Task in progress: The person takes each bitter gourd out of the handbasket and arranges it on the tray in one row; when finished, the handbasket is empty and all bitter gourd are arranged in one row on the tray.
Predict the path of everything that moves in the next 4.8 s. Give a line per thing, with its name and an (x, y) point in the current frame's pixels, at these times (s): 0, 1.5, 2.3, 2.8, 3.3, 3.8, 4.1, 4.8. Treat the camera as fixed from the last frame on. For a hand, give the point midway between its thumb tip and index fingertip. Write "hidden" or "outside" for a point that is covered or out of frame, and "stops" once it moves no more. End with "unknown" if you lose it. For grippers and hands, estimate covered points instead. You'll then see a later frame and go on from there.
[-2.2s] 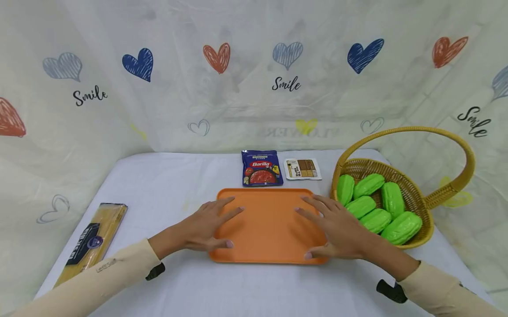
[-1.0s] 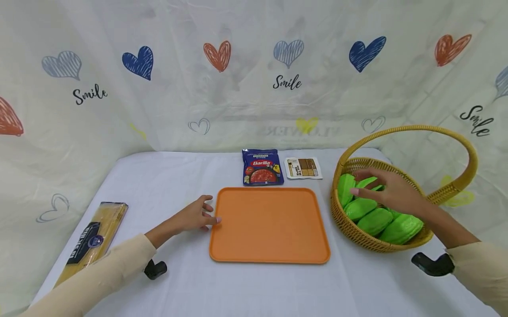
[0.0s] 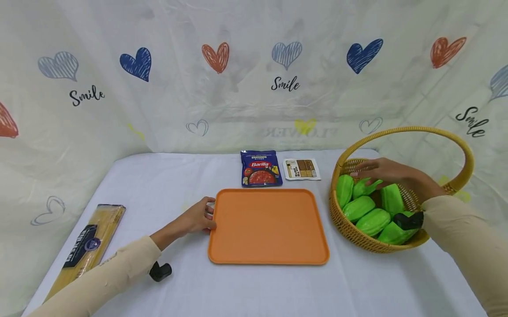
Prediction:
green bitter gourd: (344, 190) (344, 189) (344, 187) (346, 184) (356, 176) (361, 178) (361, 179) (361, 195)
right hand: (362, 171) (350, 179) (349, 175) (353, 170) (365, 158) (369, 160) (368, 161) (364, 176)

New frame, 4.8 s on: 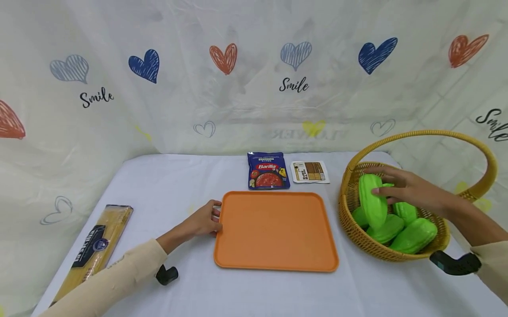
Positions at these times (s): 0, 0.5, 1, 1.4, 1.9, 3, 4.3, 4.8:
green bitter gourd: (373, 202) (370, 217) (344, 222) (325, 227) (302, 231) (266, 222) (237, 210) (232, 209)
right hand: (376, 181) (371, 195) (347, 202) (328, 207) (305, 211) (270, 205) (244, 193) (240, 192)

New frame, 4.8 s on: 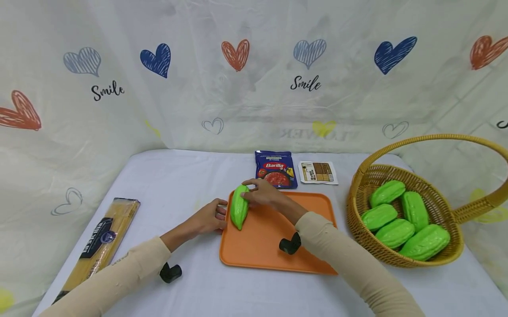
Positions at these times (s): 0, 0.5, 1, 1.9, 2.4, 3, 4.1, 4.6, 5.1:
green bitter gourd: (387, 193) (387, 193) (387, 193) (387, 193) (387, 193) (387, 193) (387, 193) (378, 194) (375, 195)
right hand: (247, 190) (249, 189) (259, 190) (298, 199) (334, 208) (382, 200) (406, 175) (395, 176) (384, 183)

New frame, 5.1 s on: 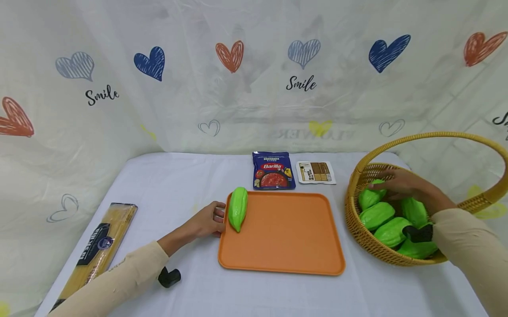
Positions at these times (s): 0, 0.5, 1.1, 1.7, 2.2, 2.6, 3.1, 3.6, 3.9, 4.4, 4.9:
green bitter gourd: (372, 194) (370, 193) (371, 189) (377, 185) (379, 183) (381, 186) (380, 197) (372, 209) (364, 216) (344, 226) (327, 229)
right hand: (382, 182) (379, 183) (382, 176) (389, 170) (390, 166) (394, 168) (391, 176) (381, 185) (371, 191) (348, 200) (330, 204)

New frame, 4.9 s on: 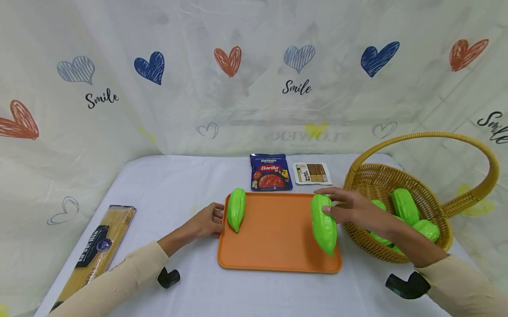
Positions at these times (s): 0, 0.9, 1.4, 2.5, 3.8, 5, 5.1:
green bitter gourd: (324, 225) (294, 225) (285, 221) (266, 213) (253, 210) stops
right hand: (326, 202) (298, 205) (290, 202) (271, 197) (259, 195) (269, 192) (272, 193)

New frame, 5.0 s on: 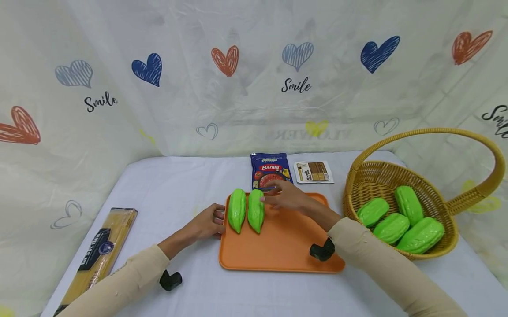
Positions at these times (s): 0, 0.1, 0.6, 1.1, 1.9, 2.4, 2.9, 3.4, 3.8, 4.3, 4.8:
right hand: (270, 192) (273, 193) (294, 200) (320, 203) (374, 198) (381, 186) (374, 191) (367, 193) stops

